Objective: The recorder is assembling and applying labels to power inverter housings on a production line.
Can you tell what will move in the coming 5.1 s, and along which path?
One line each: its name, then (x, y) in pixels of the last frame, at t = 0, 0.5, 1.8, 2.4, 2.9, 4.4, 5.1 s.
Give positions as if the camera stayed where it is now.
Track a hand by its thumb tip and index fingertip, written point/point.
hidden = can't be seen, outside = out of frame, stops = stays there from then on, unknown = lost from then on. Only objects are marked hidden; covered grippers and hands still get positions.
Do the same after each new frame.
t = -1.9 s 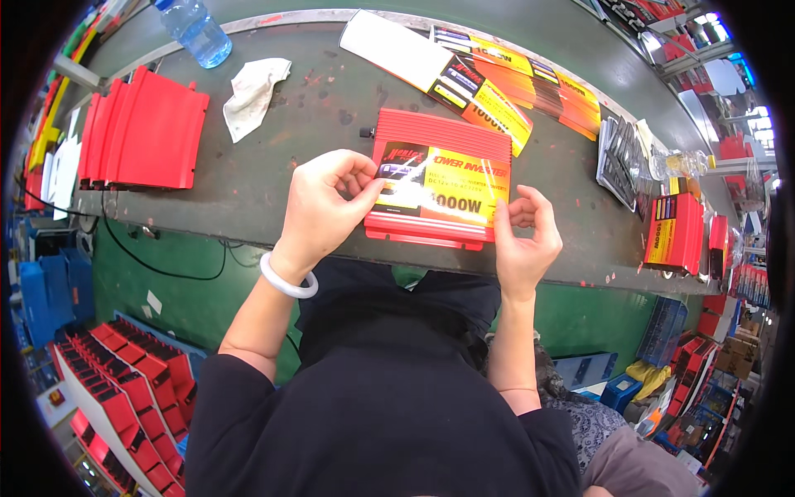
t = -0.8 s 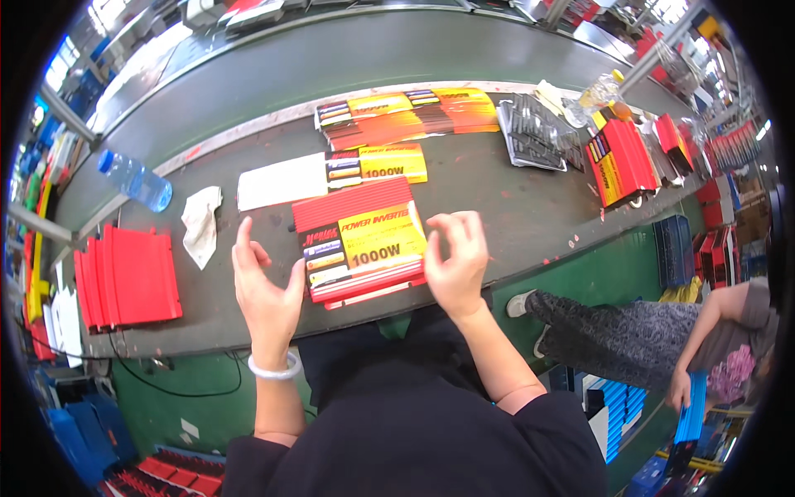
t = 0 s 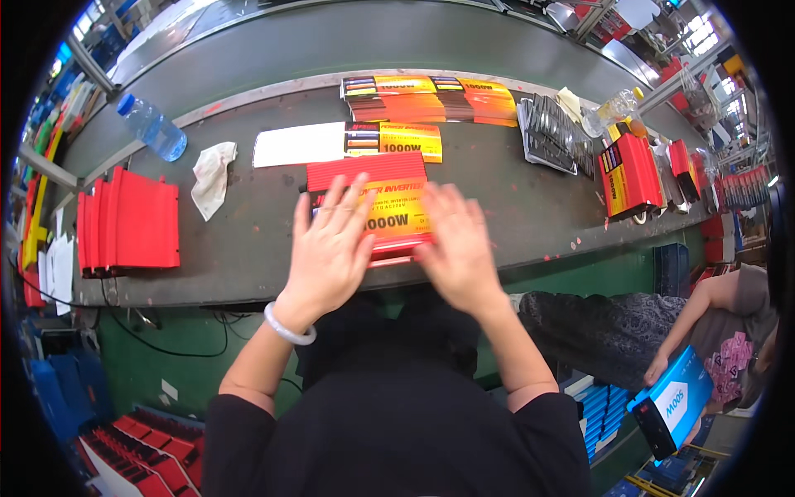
red inverter housing: (373, 205) (373, 205) (384, 201) (380, 199) (380, 199) (379, 208) (394, 217)
yellow 1000W label: (379, 211) (373, 211) (375, 208) (347, 217) (372, 209) (380, 221) (391, 250)
left hand: (363, 236)/(361, 193) (344, 243)/(320, 191) (325, 179)/(305, 152) (322, 209)/(332, 182) (325, 213)/(329, 180) (338, 211)/(321, 183) (318, 197)/(324, 180)
right hand: (416, 250)/(429, 200) (445, 242)/(473, 202) (438, 157)/(435, 156) (370, 226)/(354, 196) (341, 295)/(329, 243) (437, 184)/(439, 164) (433, 236)/(453, 185)

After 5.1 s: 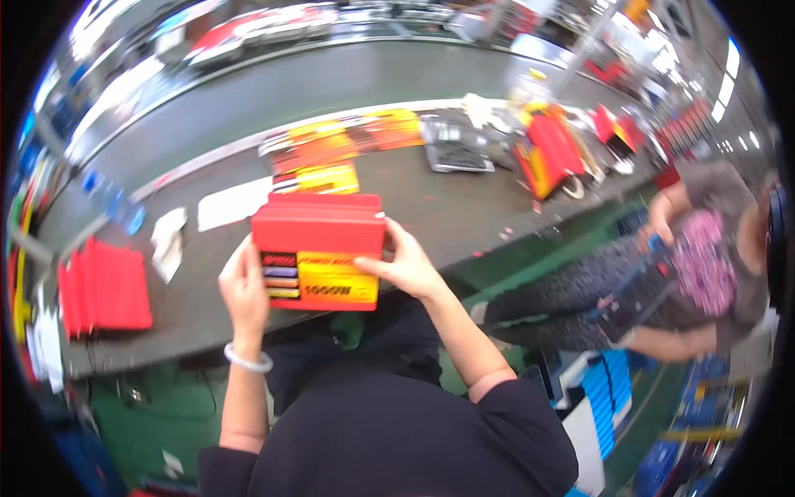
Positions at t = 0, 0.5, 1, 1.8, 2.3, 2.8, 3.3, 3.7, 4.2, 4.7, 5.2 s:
red inverter housing: (319, 251) (531, 212) (544, 210) (546, 196) (547, 191) (543, 167) (547, 164) (539, 161) stops
yellow 1000W label: (319, 280) (504, 225) (521, 220) (521, 200) (523, 194) (518, 174) (526, 176) (519, 169) stops
red inverter housing: (119, 287) (119, 287) (119, 287) (119, 287) (119, 287) (119, 287) (119, 287) (116, 288) (142, 308) (159, 313) (166, 329)
left hand: (254, 245)/(259, 231) (342, 247)/(343, 213) (467, 172)/(467, 146) (486, 176)/(497, 146) (483, 125)/(493, 111) (461, 178)/(465, 146) (179, 251)/(126, 246) (131, 305)/(111, 331) (175, 322)/(148, 347) (165, 355)/(147, 351) (164, 372)/(151, 360)
right hand: (360, 262)/(373, 213) (527, 244)/(564, 234) (542, 240)/(574, 235) (535, 224)/(568, 221) (534, 215)/(567, 215) (526, 190)/(562, 190) (545, 195)/(561, 199) (463, 157)/(473, 147) (234, 316)/(213, 279) (220, 302)/(199, 265) (175, 226)/(174, 220)

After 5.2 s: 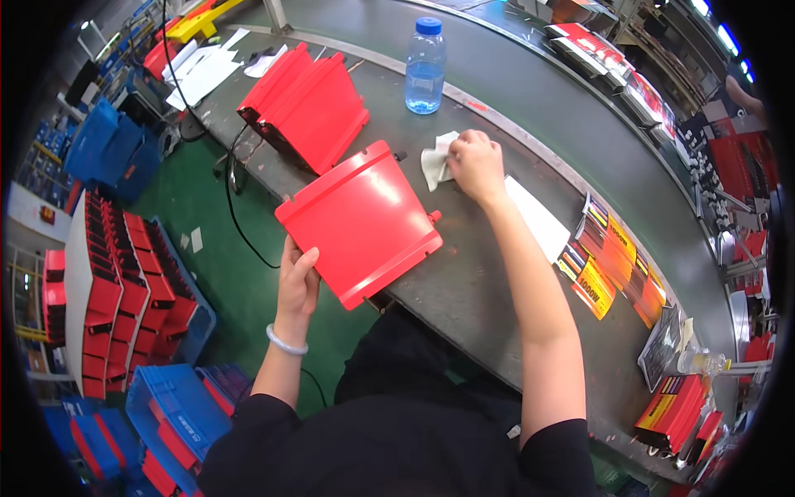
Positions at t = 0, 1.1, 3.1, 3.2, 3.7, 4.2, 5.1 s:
red inverter housing: (360, 224) (366, 229) (541, 318) (543, 321) (549, 331) stops
white wiping cloth: (440, 159) (417, 163) (436, 134) stops
yellow 1000W label: (586, 278) (586, 278) (586, 278) (586, 278) (586, 278) (572, 260) (570, 256)
left hand: (315, 250)/(307, 219) (354, 266)/(325, 219) (496, 257)/(502, 246) (500, 261)/(505, 249) (494, 247)/(498, 231) (460, 224)/(470, 212) (461, 225)/(471, 213)
right hand: (452, 155)/(455, 149) (397, 192)/(397, 187) (579, 316)/(568, 308) (578, 323)/(578, 311) (596, 281)/(607, 277) (570, 278)/(589, 257) (567, 273)/(583, 255)

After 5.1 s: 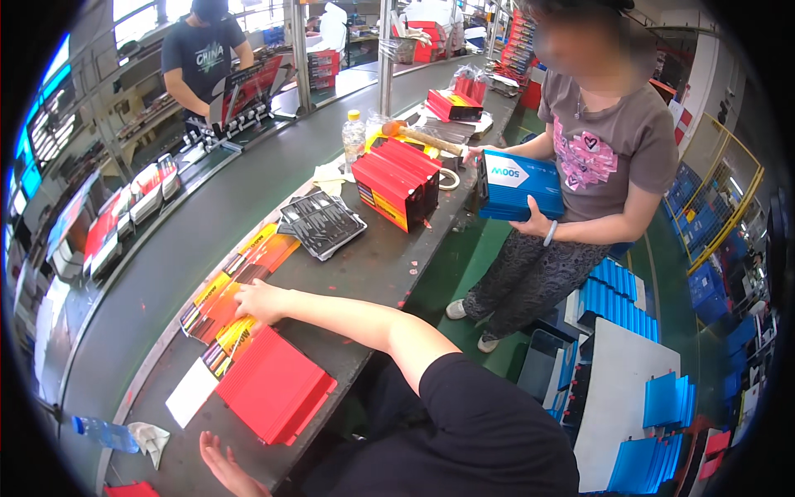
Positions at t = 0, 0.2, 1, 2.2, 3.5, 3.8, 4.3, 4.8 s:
yellow 1000W label: (231, 343) (231, 341) (176, 348) (148, 336) (167, 372) (171, 374) (173, 374) (169, 346)
white label backing sheet: (191, 393) (192, 391) (146, 385) (144, 362) (144, 371) (147, 374) (146, 375) (157, 388)
left hand: (203, 450)/(200, 434) (204, 448)/(200, 431) (172, 384)/(155, 380) (163, 379)/(157, 370) (182, 365)/(178, 361) (184, 367)/(181, 365) (185, 366)/(179, 362) (156, 420)/(158, 422)
right hand: (255, 336)/(240, 317) (250, 333)/(239, 316) (216, 324)/(202, 303) (177, 372)/(170, 359) (193, 356)/(182, 349) (195, 358)/(185, 350) (194, 355)/(187, 350) (207, 300)/(195, 308)

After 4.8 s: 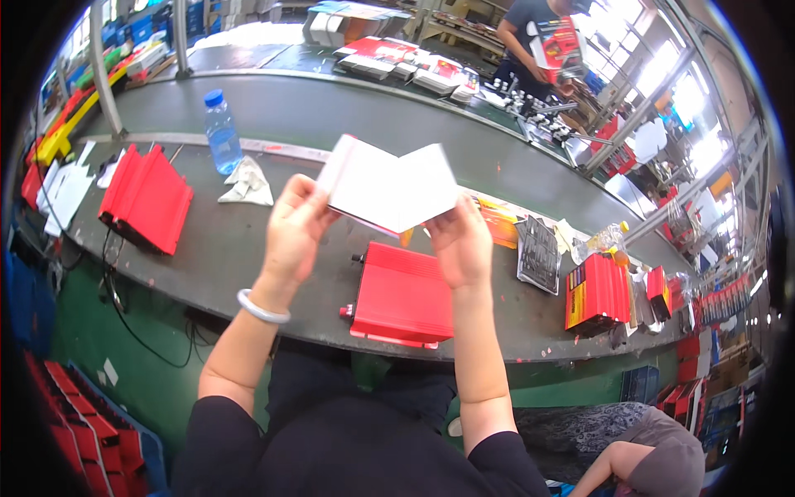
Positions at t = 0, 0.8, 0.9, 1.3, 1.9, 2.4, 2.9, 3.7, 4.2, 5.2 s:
yellow 1000W label: (425, 186) (528, 245) (532, 250) (479, 233) (417, 231) (430, 237) (445, 245) (427, 250) (428, 244) (432, 244)
left hand: (316, 191)/(316, 194) (212, 315)/(223, 312) (240, 327)/(247, 327) (380, 266)/(397, 249) (375, 227)/(384, 208) (370, 221)/(382, 218) (371, 232)/(369, 224) (376, 230)/(378, 229) (383, 230)/(387, 231) (367, 232)/(365, 230)
right hand: (462, 201)/(448, 192) (561, 260)/(542, 234) (560, 262)/(541, 235) (506, 260)/(501, 247) (453, 262)/(474, 250) (486, 271)/(493, 267) (500, 277)/(518, 265) (481, 267)/(477, 258) (467, 256)/(464, 252) (486, 267)/(493, 264)

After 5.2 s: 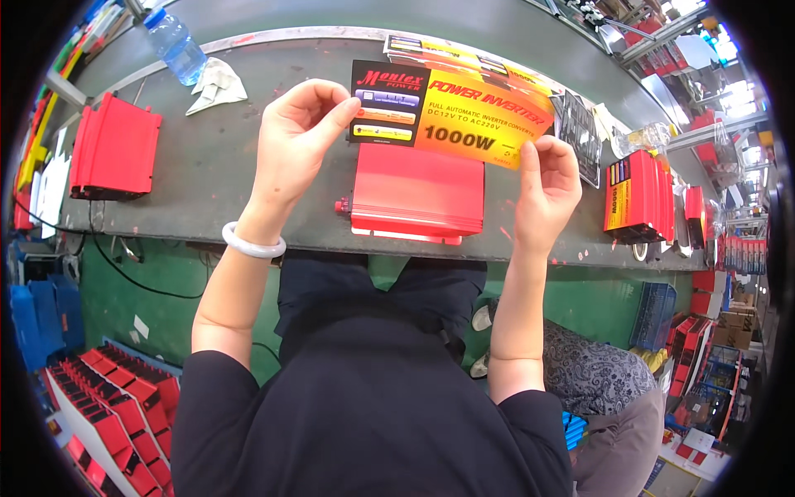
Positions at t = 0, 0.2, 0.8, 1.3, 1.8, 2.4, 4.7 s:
yellow 1000W label: (447, 113) (446, 128) (444, 130) (440, 140) (437, 164) (433, 162) (428, 183)
left hand: (354, 104)/(352, 103) (357, 118)/(355, 116) (372, 128)/(373, 126) (361, 134)/(361, 132) (361, 153)/(359, 155) (357, 155)/(353, 155) (362, 176)/(358, 177)
right hand: (523, 146)/(532, 143) (517, 162)/(526, 158) (504, 156)/(507, 151) (510, 169)/(520, 164) (502, 185)/(506, 180) (501, 186)/(504, 185) (492, 195)/(494, 192)

